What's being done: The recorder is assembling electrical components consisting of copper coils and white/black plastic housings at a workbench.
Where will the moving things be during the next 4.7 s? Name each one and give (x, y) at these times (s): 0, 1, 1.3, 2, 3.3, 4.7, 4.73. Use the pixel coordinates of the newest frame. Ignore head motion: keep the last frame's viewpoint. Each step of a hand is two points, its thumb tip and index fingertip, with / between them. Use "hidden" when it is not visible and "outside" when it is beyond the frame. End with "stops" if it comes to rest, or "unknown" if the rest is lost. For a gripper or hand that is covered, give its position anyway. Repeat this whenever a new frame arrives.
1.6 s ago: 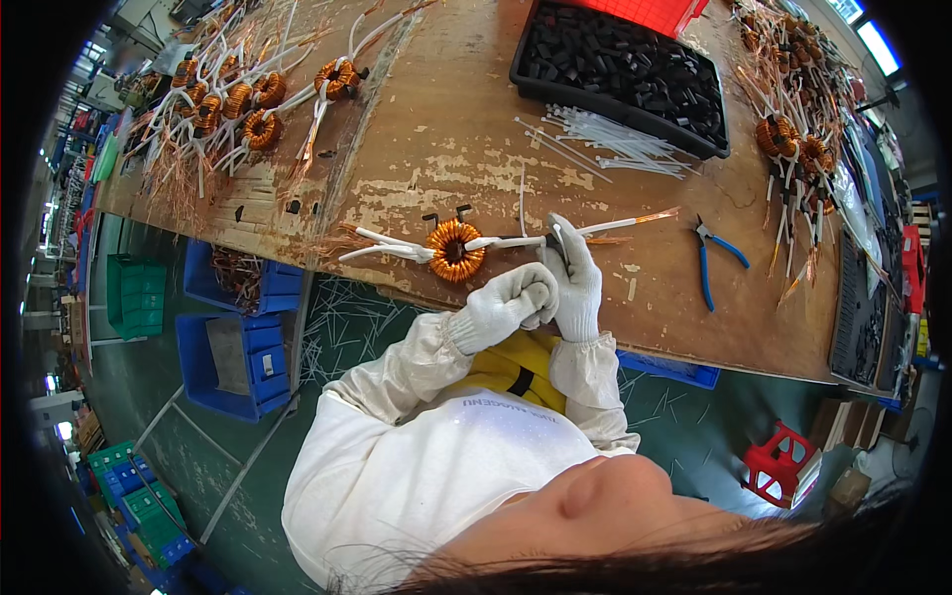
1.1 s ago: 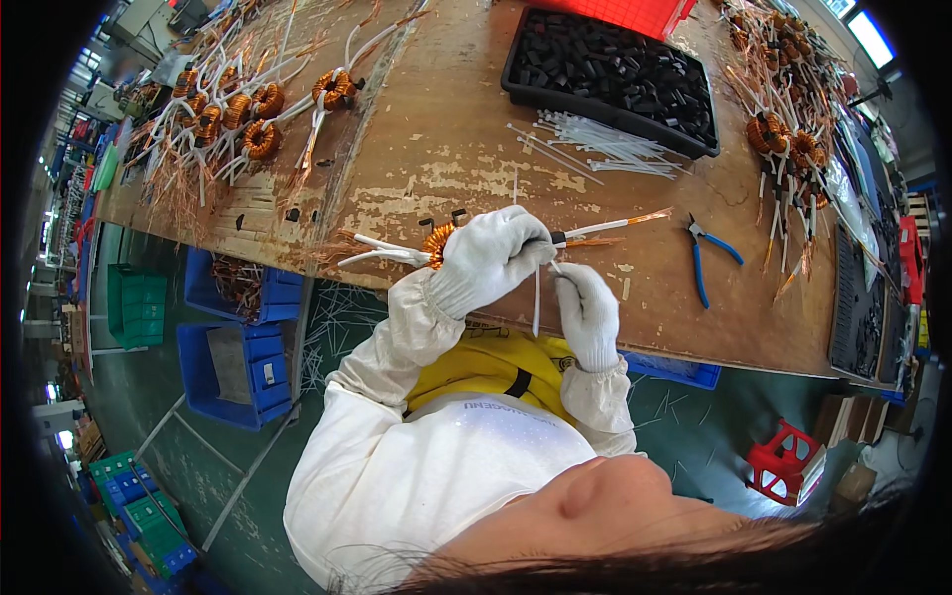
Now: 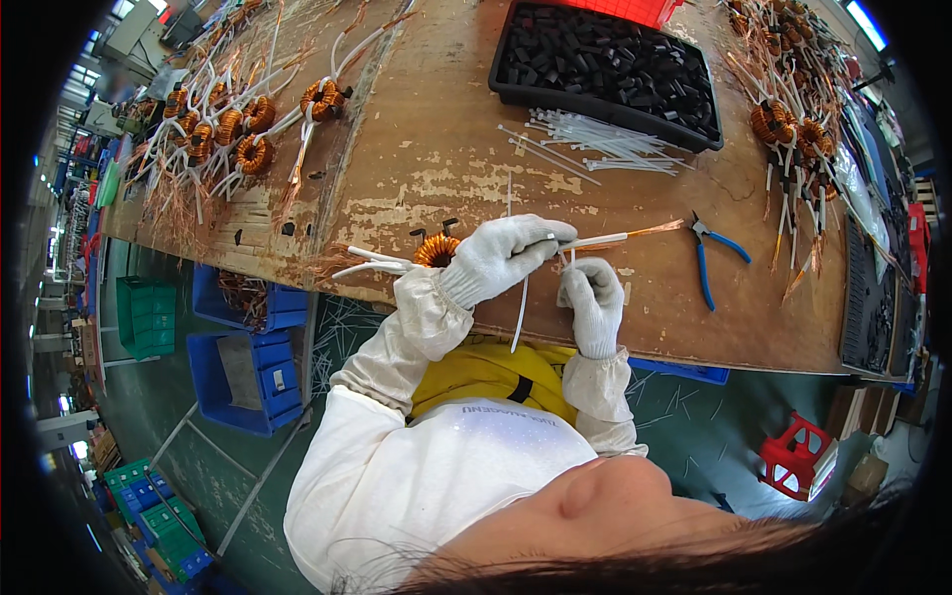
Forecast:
copper coil with white leads: (439, 256) (441, 262) (440, 262) (440, 264) (465, 246) (444, 247) (443, 249)
blue-handled cutters: (708, 247) (708, 247) (708, 247) (708, 247) (708, 247) (603, 247) (604, 248)
white zip tie: (570, 256) (563, 267) (560, 250) (565, 272) (569, 291) (555, 230) (554, 232)
white zip tie: (521, 315) (518, 336) (525, 342) (526, 266) (524, 301) hidden hidden
left hand: (550, 249)/(569, 230) (556, 281)/(565, 265) (556, 284)/(563, 274) (557, 313)/(564, 313) (489, 250)/(492, 231) (541, 202)/(551, 219) (540, 201)/(551, 218)
right hand: (567, 273)/(564, 268) (553, 277)/(555, 266) (560, 276)/(584, 241) (567, 266)/(567, 240) (699, 246)/(738, 210) (622, 253)/(618, 226) (624, 253)/(620, 227)

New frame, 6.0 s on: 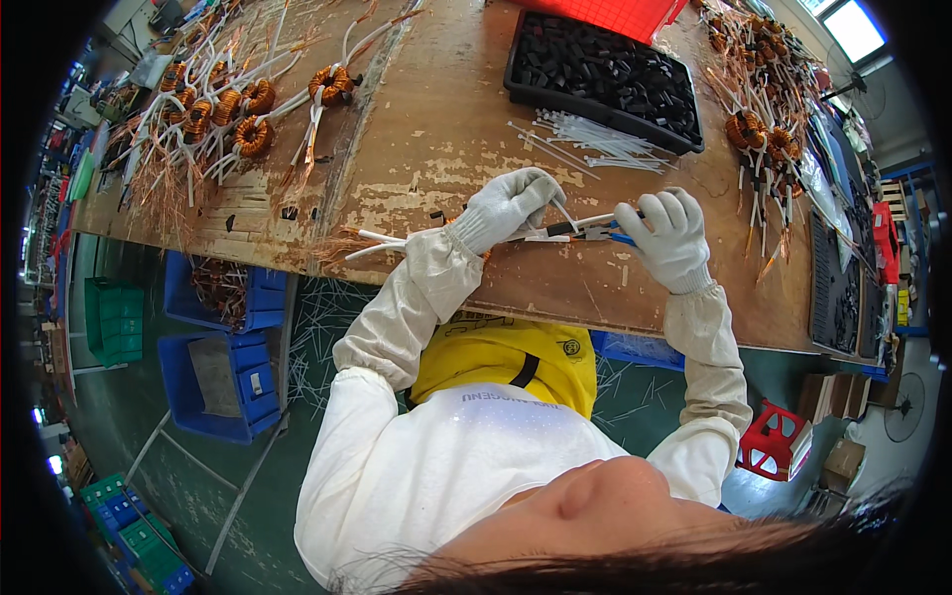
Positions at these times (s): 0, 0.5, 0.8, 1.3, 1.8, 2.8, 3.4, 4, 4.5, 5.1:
copper coil with white leads: hidden hidden hidden hidden (463, 246) (482, 228) (478, 231) (478, 231) (480, 231) (750, 182)
blue-handled cutters: (614, 234) (605, 238) (594, 244) (584, 245) (642, 210) (609, 247) (587, 250) (608, 193) stops
left hand: (552, 183)/(558, 203) (541, 170)/(550, 190) (543, 171)/(550, 191) (544, 170)/(553, 191) (596, 343)/(617, 315) (479, 271)/(495, 253) (549, 306)/(569, 287) (477, 344)/(474, 313) (469, 296)/(476, 273) (482, 258)/(485, 237)
right hand: (629, 224)/(628, 211) (616, 242)/(615, 220) (617, 233)/(608, 223) (598, 247)/(593, 228) (649, 223)/(655, 202) (623, 256)/(626, 232) (604, 254)/(604, 232) (615, 213)/(628, 183) (505, 253)/(519, 239) (721, 219)/(728, 217)

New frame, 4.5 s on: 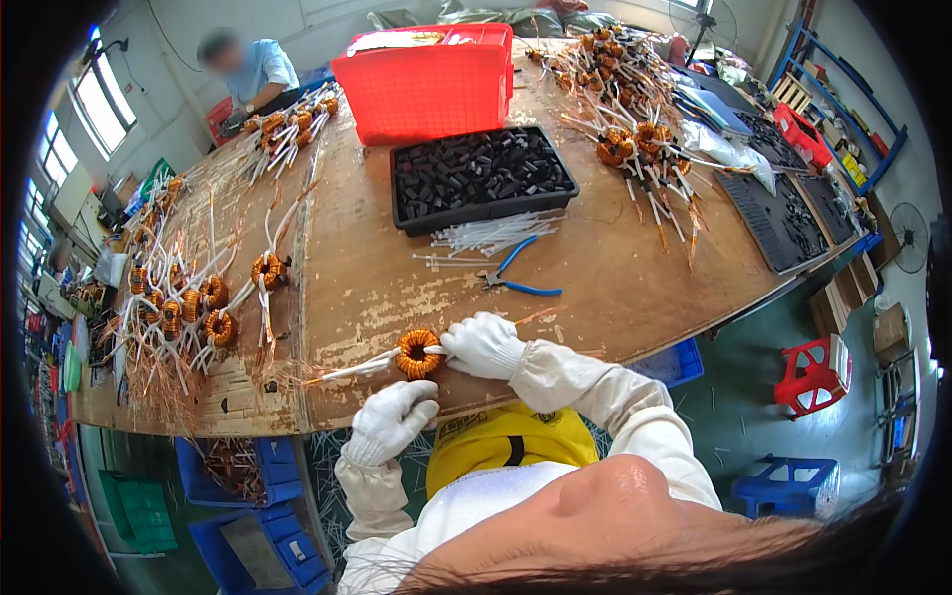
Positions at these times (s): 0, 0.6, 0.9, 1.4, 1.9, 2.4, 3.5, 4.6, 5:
copper coil with white leads: (419, 353) (595, 204) (650, 130) (596, 155) stops
copper coil with white leads: (269, 271) (269, 271) (269, 271) (269, 271) (269, 271) (269, 271) (284, 277) (405, 358) (405, 368)
left hand: (433, 407)/(432, 388) (435, 374)/(430, 356) (440, 366)/(435, 349) (442, 364)/(436, 347) (412, 345)/(408, 336) (369, 328)/(364, 313) (288, 297)/(277, 305) (431, 363)/(423, 341) (442, 356)/(435, 347)
right hand: (455, 363)/(462, 347) (613, 241)/(618, 236) (643, 152)/(659, 136) (528, 293)/(525, 273) (538, 291)/(538, 283) (525, 293)/(526, 285) (532, 288)/(530, 281) (501, 313)/(496, 301) (459, 323)/(475, 321)

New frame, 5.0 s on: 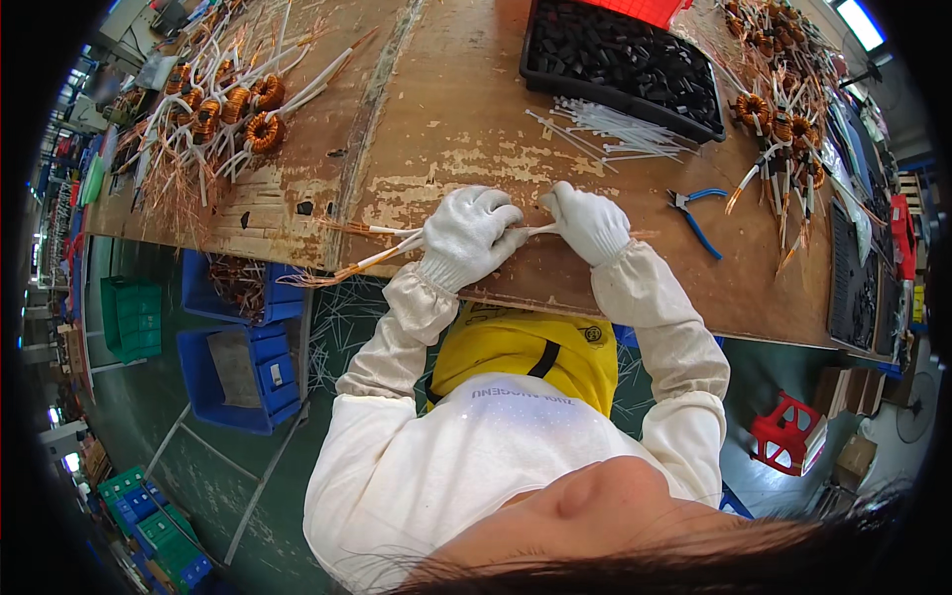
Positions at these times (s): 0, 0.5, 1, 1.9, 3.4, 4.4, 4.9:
copper coil with white leads: (476, 234) (481, 232) (480, 232) (478, 235) (509, 242) (498, 239) (498, 239)
left hand: (518, 233)/(515, 220) (519, 231)/(515, 219) (511, 211)/(509, 208) (514, 211)/(507, 205) (554, 249)/(559, 221) (592, 151)/(589, 143) (601, 158)/(596, 149)
right hand: (548, 202)/(563, 207) (630, 186)/(635, 172) (589, 267)/(586, 258) (628, 250)/(629, 242) (750, 268)/(739, 258) (735, 271)/(731, 263) (734, 272)/(730, 264)

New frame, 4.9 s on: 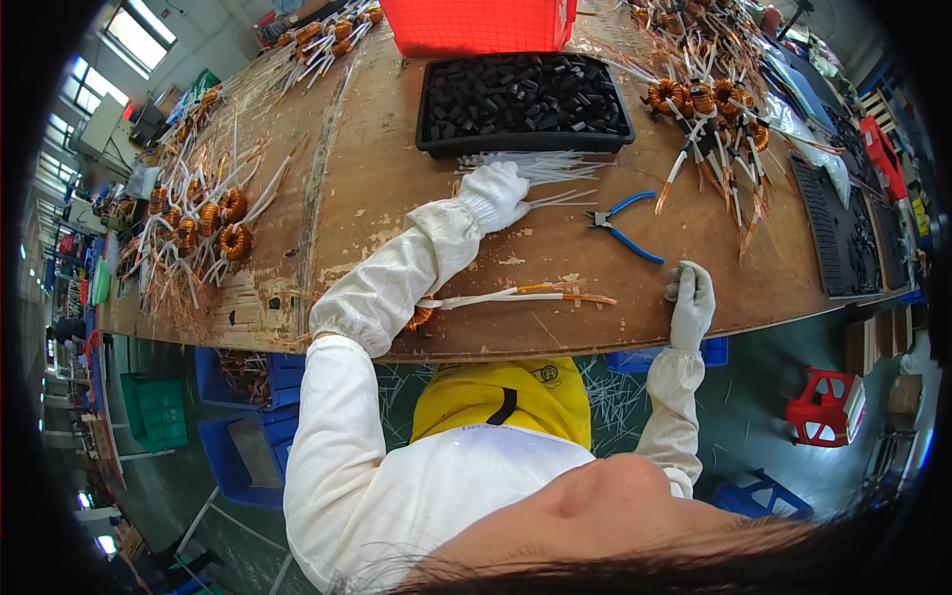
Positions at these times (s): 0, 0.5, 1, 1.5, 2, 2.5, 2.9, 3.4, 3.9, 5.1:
copper coil with white leads: (418, 309) (418, 309) (418, 309) (418, 309) (418, 309) (418, 309) (418, 309) (418, 309) (418, 309) (437, 304)
small bunch of white zip ties: (553, 198) (556, 196) (551, 216) (629, 284) (678, 319) (679, 319) (680, 320) (680, 320) hidden (545, 355)
black plastic sleeves: hidden hidden hidden hidden hidden hidden hidden hidden (535, 231) (548, 306)
left hand: (518, 202)/(513, 194) (515, 209)/(509, 202) (510, 246)/(506, 240) (484, 193)/(486, 183) (464, 114)/(458, 100) (467, 105)/(463, 98) (494, 113)/(488, 101) (522, 117)/(519, 110) (523, 216)/(541, 222) (543, 286)/(547, 286)
right hand: (687, 271)/(682, 263) (686, 270)/(681, 263) (622, 266)/(622, 244) (607, 282)/(624, 278) (632, 277)/(635, 288) (629, 280)/(632, 289) (629, 280)/(632, 289) (630, 277)/(632, 285) (617, 278)/(633, 259) (567, 299)/(563, 277)

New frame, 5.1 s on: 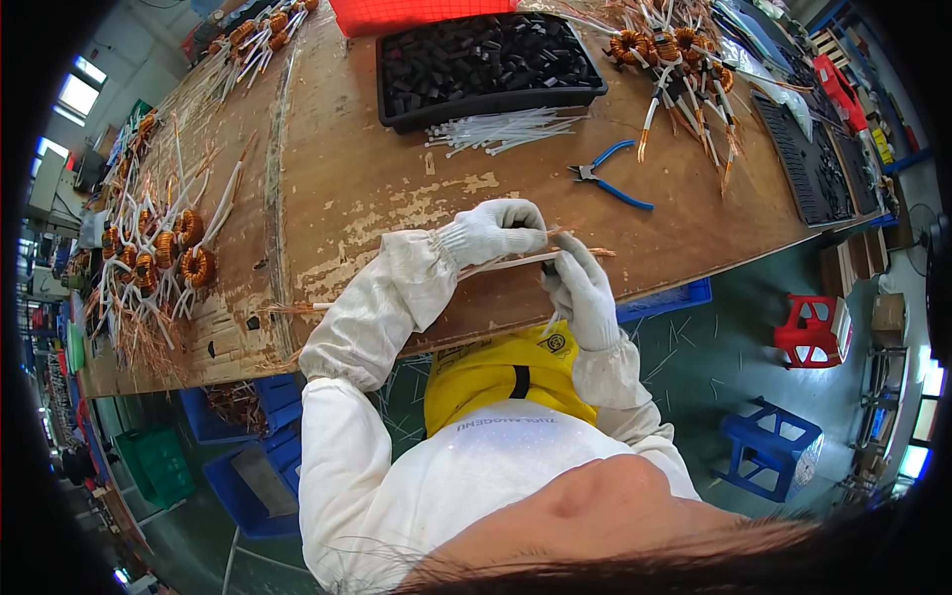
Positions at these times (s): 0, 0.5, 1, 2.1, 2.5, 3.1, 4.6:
small bunch of white zip ties: (555, 318) (567, 286) (550, 311) (570, 304) (592, 300) stops
black plastic sleeves: (549, 268) (610, 234) (562, 265) (582, 257) (605, 248) (591, 247) (588, 247)
left hand: (542, 247)/(544, 247) (546, 252)/(543, 254) (555, 243)/(555, 250) (568, 255)/(572, 252) (572, 253)/(574, 254) (573, 255)/(575, 254) (572, 247)/(570, 252)
right hand: (569, 257)/(558, 236) (622, 220)/(607, 216) (576, 247)/(565, 220) (596, 244)/(582, 239) (621, 242)/(614, 231) (605, 243)/(600, 233) (597, 246)/(598, 236)

